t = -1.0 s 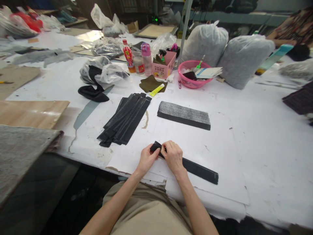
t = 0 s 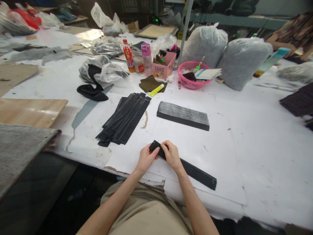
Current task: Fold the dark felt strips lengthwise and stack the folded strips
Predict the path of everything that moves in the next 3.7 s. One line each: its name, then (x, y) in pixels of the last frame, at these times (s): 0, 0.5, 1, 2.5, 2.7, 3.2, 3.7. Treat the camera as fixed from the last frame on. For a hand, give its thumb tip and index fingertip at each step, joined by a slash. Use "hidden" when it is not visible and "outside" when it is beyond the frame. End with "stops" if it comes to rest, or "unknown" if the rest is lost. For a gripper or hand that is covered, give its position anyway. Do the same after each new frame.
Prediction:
black folded felt strip: (182, 164) (182, 165) (179, 165) (172, 156) (171, 156) (172, 158) (174, 160)
left hand: (160, 148)/(158, 149) (159, 146)/(157, 148) (157, 144)/(156, 145) (156, 157)/(155, 143) (157, 154)/(157, 146) (168, 155)/(169, 153) (171, 156)/(171, 158)
right hand: (162, 144)/(161, 148) (164, 141)/(161, 148) (163, 148)/(163, 153) (189, 168)/(195, 156) (185, 161)/(187, 154) (174, 159)/(177, 158) (174, 159)/(177, 161)

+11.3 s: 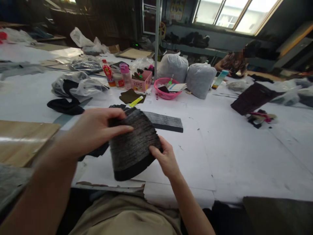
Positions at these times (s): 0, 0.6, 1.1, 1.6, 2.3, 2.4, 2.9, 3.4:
bunch of grey-coated dark felt strips: (134, 144) (155, 135) (157, 133) (158, 131) (158, 131) (157, 130) (159, 130) (161, 131)
right hand: (151, 146)/(149, 143) (179, 142)/(178, 139) (181, 141)/(177, 139) (189, 138)/(185, 137) (180, 121)/(180, 116) (179, 121)/(179, 116) (181, 120)/(181, 116) (187, 122)/(184, 116)

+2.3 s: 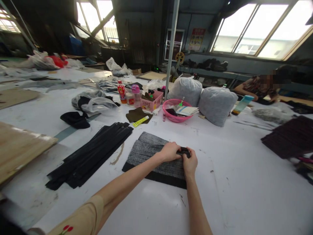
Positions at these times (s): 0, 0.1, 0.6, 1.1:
left hand: (180, 156)/(180, 151) (180, 156)/(180, 151) (174, 148)/(177, 148) (177, 152)/(178, 151)
right hand: (185, 154)/(186, 147) (184, 154)/(185, 147) (187, 154)/(187, 147) (192, 161)/(191, 150)

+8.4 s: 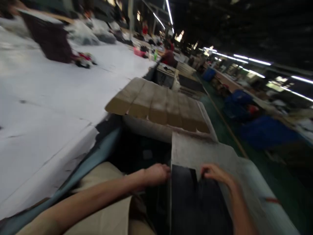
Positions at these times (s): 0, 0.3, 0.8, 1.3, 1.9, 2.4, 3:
bunch of dark felt strips: (208, 204) (216, 223) (218, 222) (216, 216) (217, 219) (219, 222) (216, 217)
left hand: (165, 183)/(168, 182) (176, 178)/(179, 175) (202, 188)/(202, 182) (197, 182)/(200, 185) (201, 188)/(204, 190) (218, 200)/(211, 197) (208, 186)/(209, 185)
right hand: (194, 162)/(193, 161) (206, 177)/(199, 177) (206, 180)/(199, 175) (208, 180)/(201, 172) (210, 178)/(209, 178) (213, 180)/(212, 178) (216, 179)/(207, 169)

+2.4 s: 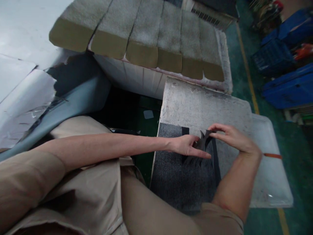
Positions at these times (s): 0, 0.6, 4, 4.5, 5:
bunch of dark felt strips: (203, 174) (202, 169) hidden hidden outside
left hand: (209, 157)/(201, 153) (202, 142)/(203, 140) unknown
right hand: (210, 136)/(209, 134) (215, 136)/(206, 124) unknown

